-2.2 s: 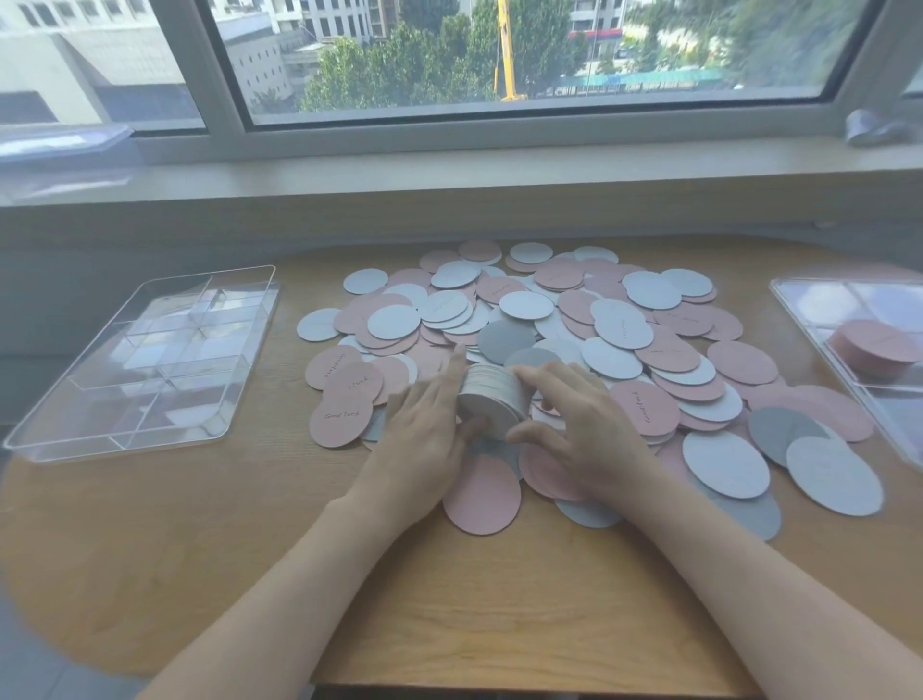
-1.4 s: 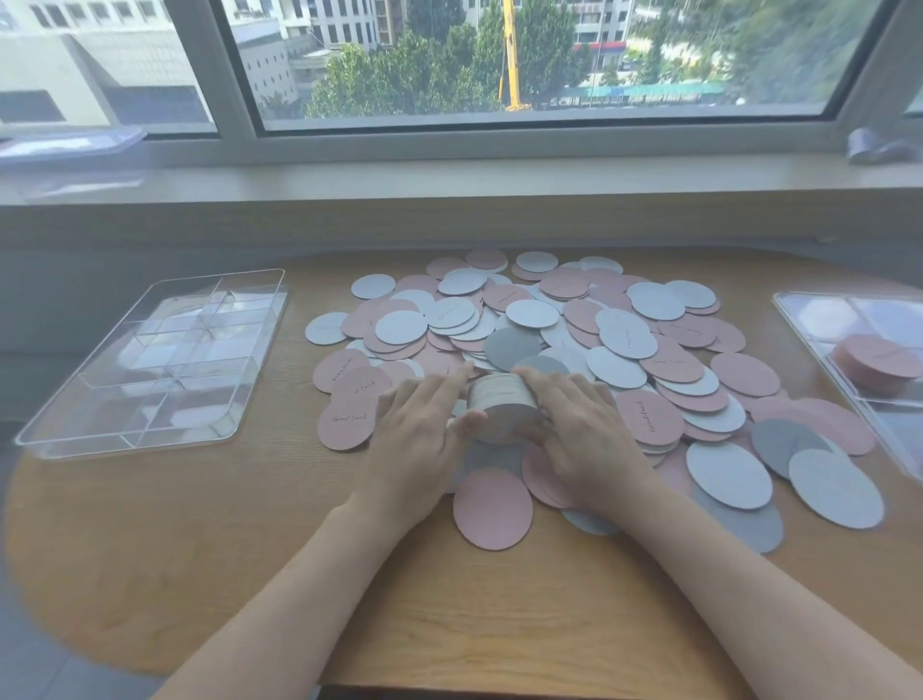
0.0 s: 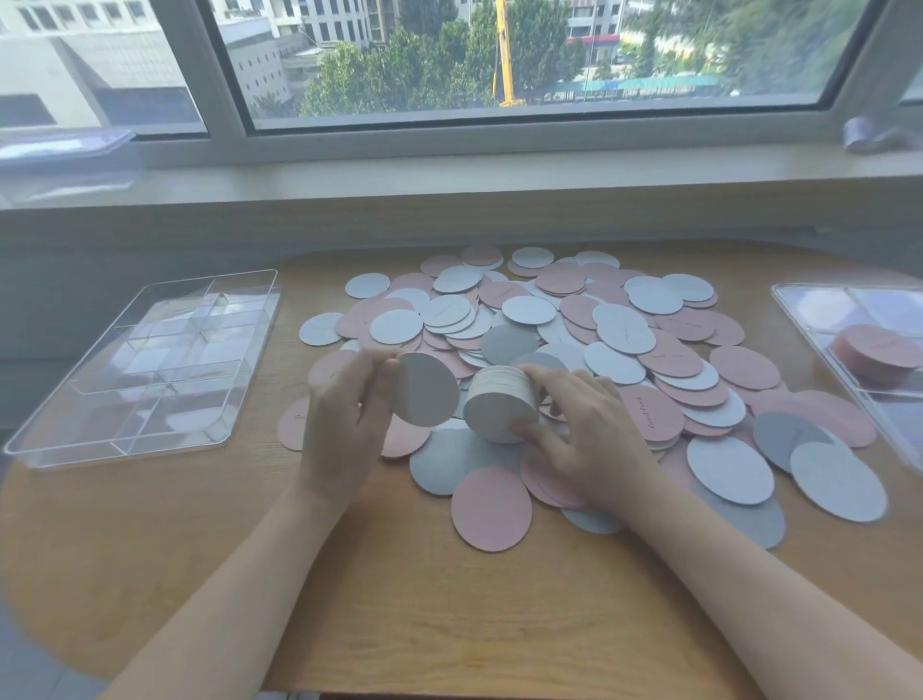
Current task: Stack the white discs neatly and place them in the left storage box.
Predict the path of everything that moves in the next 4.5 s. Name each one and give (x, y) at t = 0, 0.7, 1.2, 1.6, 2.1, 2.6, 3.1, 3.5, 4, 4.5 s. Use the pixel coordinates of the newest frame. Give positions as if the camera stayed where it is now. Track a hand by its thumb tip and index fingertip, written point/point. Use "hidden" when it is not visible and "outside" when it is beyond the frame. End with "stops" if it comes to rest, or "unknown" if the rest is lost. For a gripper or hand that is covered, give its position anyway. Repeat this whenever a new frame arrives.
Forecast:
stack of white discs: (500, 403) (495, 407) (494, 407) (495, 407) (502, 404) (500, 399) (507, 400) (519, 397) stops
white disc: hidden (380, 376) (388, 378) (390, 372) (447, 398) (481, 427) (515, 418) hidden hidden hidden
gray disc: (444, 462) (444, 462) (444, 462) (444, 462) (444, 462) (444, 462) (444, 462) (444, 462) (448, 475) (425, 450)
left hand: (387, 359)/(406, 368) (464, 396)/(443, 394) (404, 384)/(385, 370) (402, 371)/(394, 368) (410, 369)/(422, 379) (462, 410)/(454, 399) (441, 398)/(446, 380) (453, 440)/(456, 420) (463, 460)/(449, 416) (431, 435)/(429, 411)
right hand: (516, 416)/(520, 370) (505, 420)/(515, 370) (510, 418)/(517, 370) (512, 420)/(517, 370) (512, 419)/(519, 369) (504, 423)/(516, 368) (520, 417)/(524, 366) (534, 414)/(529, 361) stops

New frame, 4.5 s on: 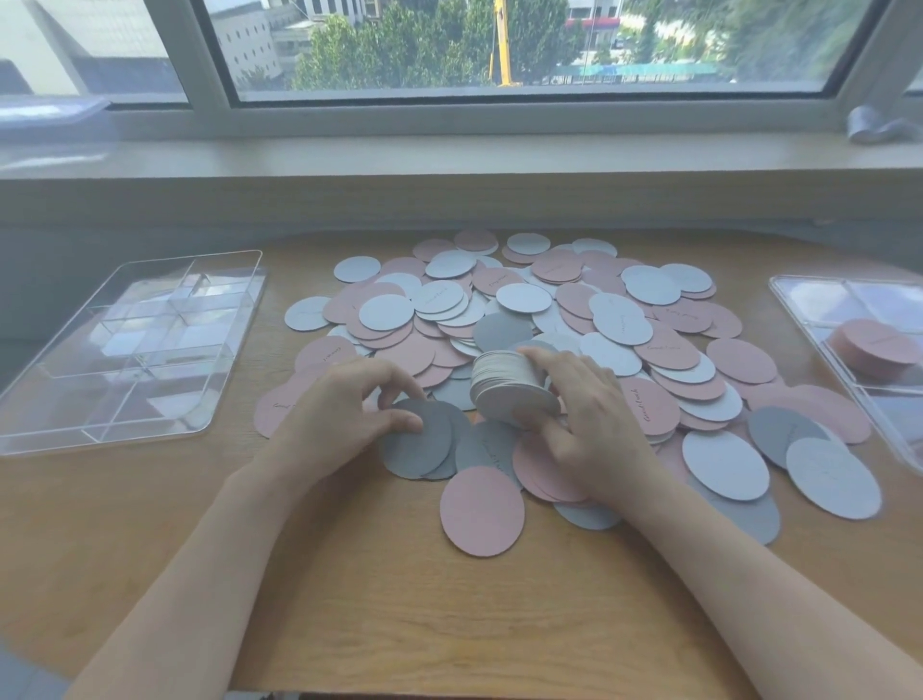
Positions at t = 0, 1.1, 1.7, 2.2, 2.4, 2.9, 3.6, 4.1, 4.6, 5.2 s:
stack of white discs: (511, 388) (508, 390) (481, 398) (480, 402) (478, 398) (479, 402) (488, 414) stops
white disc: (434, 429) (423, 405) hidden hidden hidden hidden hidden hidden hidden hidden
white disc: hidden hidden hidden (563, 357) (563, 357) (563, 361) (533, 372) hidden hidden hidden
white disc: hidden hidden hidden hidden hidden hidden hidden (615, 362) (608, 363) (599, 374)
left hand: (421, 425)/(419, 400) (438, 386)/(421, 373) (481, 414)/(460, 349) (473, 422)/(475, 348) (469, 417)/(472, 346) (469, 421)/(475, 351) (478, 436)/(489, 365) (492, 438)/(483, 360) (482, 436)/(475, 363) (488, 435)/(470, 344)
right hand: (527, 409)/(520, 351) (525, 407)/(521, 352) (501, 405)/(501, 348) (551, 362)/(553, 318) (584, 372)/(574, 332) (562, 383)/(557, 346) (559, 361)/(542, 344) (511, 407)/(488, 348) (592, 366)/(600, 357) (508, 402)/(495, 362)

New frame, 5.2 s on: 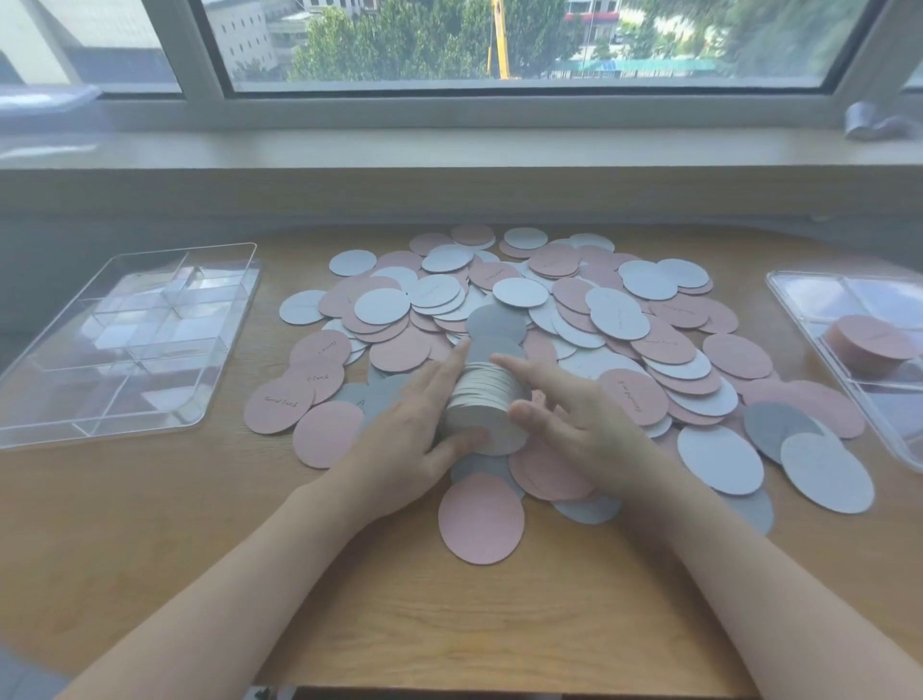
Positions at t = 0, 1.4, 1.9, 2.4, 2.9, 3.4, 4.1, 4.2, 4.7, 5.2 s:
stack of white discs: (486, 408) (482, 406) (485, 413) (486, 413) (486, 413) (485, 412) (488, 421) (483, 414) (472, 410) (446, 383)
white disc: (596, 368) (577, 390) (562, 342) hidden hidden hidden hidden hidden hidden hidden
white disc: hidden hidden hidden hidden (577, 374) (553, 339) (541, 351) (539, 352) (533, 364) (526, 376)
pink disc: hidden hidden hidden hidden hidden (547, 347) (548, 374) (547, 376) (537, 410) (516, 406)
left hand: (484, 429)/(465, 338) (478, 430)/(473, 341) (479, 442)/(485, 360) (486, 439)/(483, 354) (485, 443)/(481, 361) (483, 444)/(479, 359) (486, 455)/(484, 373) (478, 446)/(475, 366) (472, 430)/(463, 356) (447, 399)/(438, 332)
right hand: (503, 396)/(490, 356) (536, 411)/(561, 368) (584, 334)/(591, 322) (544, 380)/(521, 347) (562, 407)/(567, 364) (586, 348)/(585, 365) (579, 350)/(563, 348) (575, 352)/(561, 349) (526, 393)/(521, 406) (550, 362)/(539, 357)

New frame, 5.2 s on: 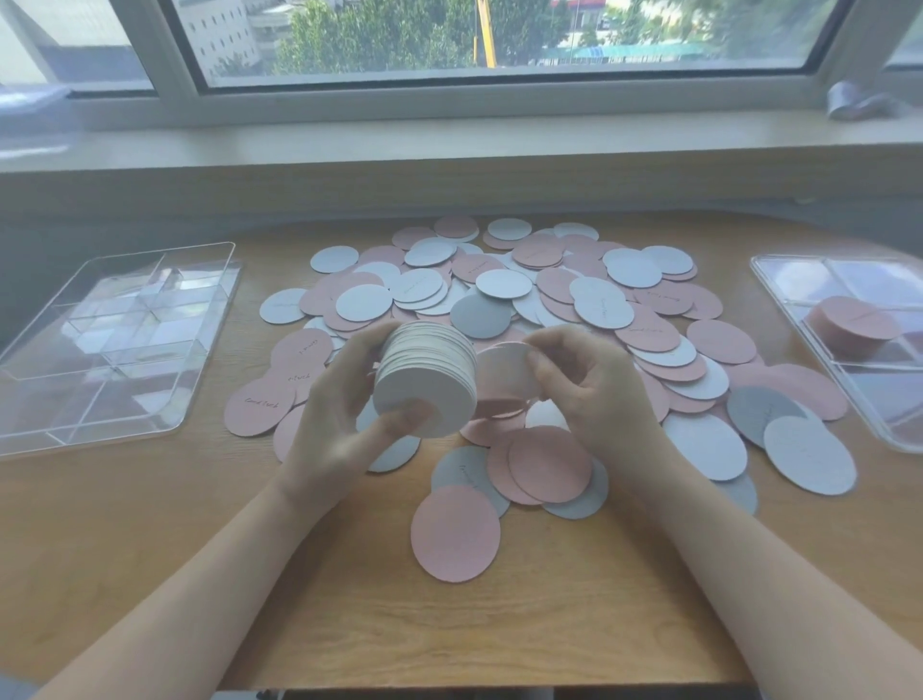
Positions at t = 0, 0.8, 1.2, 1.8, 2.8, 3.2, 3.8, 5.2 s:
stack of white discs: (425, 380) (467, 407) stops
pink disc: (498, 400) (481, 475) stops
white disc: hidden hidden hidden hidden (597, 326) (551, 353) (539, 374) (510, 366)
left hand: (426, 396)/(416, 328) (470, 432)/(452, 337) (472, 438)/(458, 359) (473, 439)/(459, 363) (472, 440)/(457, 364) (473, 441)/(459, 363) (469, 443)/(459, 370) (471, 442)/(464, 359)
right hand: (531, 354)/(519, 349) (505, 376)/(482, 343) (515, 362)/(498, 323) (569, 371)/(596, 326) (570, 335)/(590, 329) (548, 356)/(566, 353) (544, 377)/(540, 370) (545, 345)/(525, 345)

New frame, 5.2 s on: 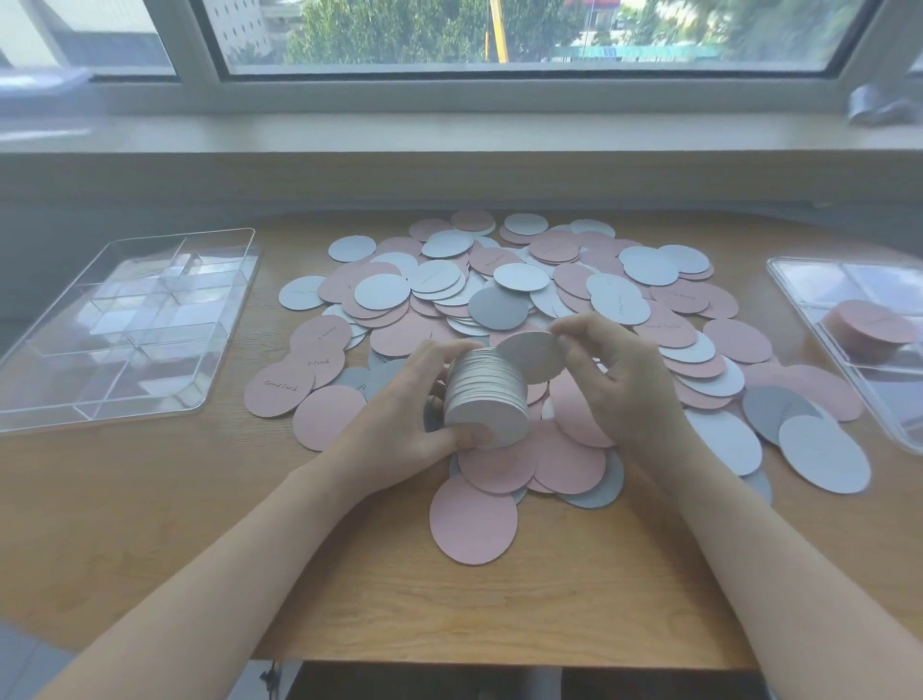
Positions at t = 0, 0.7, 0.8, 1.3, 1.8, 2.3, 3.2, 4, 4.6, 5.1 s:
white disc: hidden hidden hidden hidden hidden (623, 391) (574, 350) (510, 353) (504, 352) hidden
white disc: hidden hidden hidden hidden hidden hidden hidden hidden (621, 336) (521, 357)
right hand: (565, 337)/(546, 336) (564, 403)/(550, 399) (570, 405)/(549, 401) (573, 386)/(572, 376) (531, 376)/(515, 360) (627, 383)/(623, 373) (594, 345)/(604, 340) (570, 380)/(555, 353) (632, 312)/(637, 296) (533, 360)/(545, 340)

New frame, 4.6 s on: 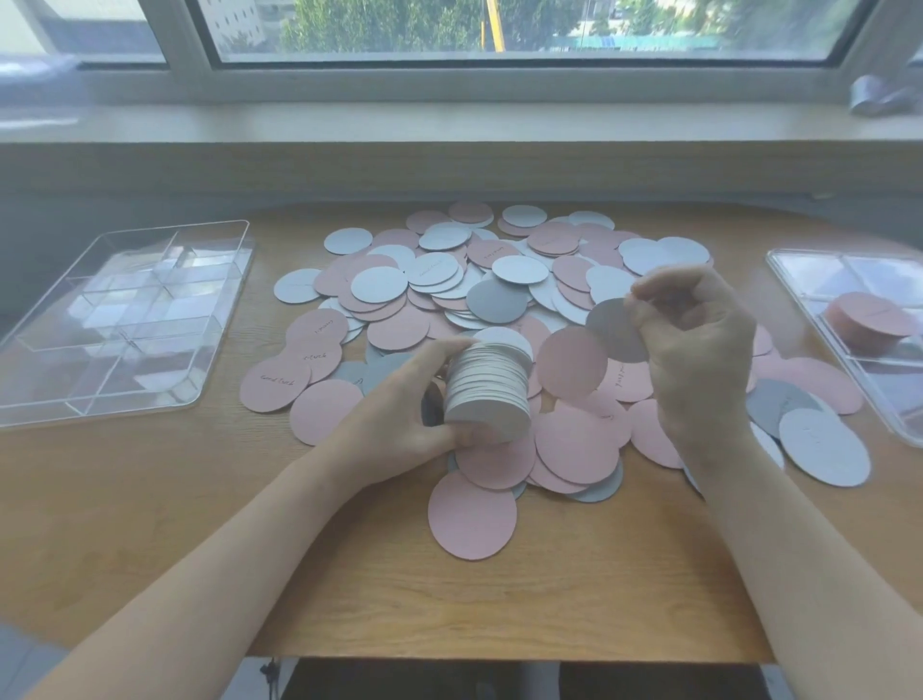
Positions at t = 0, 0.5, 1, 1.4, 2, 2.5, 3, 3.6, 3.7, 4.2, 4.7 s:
white disc: (620, 329) (519, 350) hidden hidden hidden hidden hidden hidden hidden hidden hidden
left hand: (489, 430)/(481, 342) (489, 433)/(483, 345) (484, 431)/(481, 346) (488, 432)/(487, 335) (491, 431)/(481, 349) (487, 426)/(479, 340) (494, 419)/(474, 330) (439, 305)/(441, 292) (445, 297)/(440, 274) (454, 273)/(446, 276) (403, 262)/(416, 243)
right hand: (631, 304)/(636, 289) (531, 353)/(543, 333) (647, 291)/(654, 282) (518, 344)/(504, 340) (527, 383)/(507, 342) (525, 345)/(521, 342) (491, 433)/(494, 334) (492, 423)/(495, 333) stops

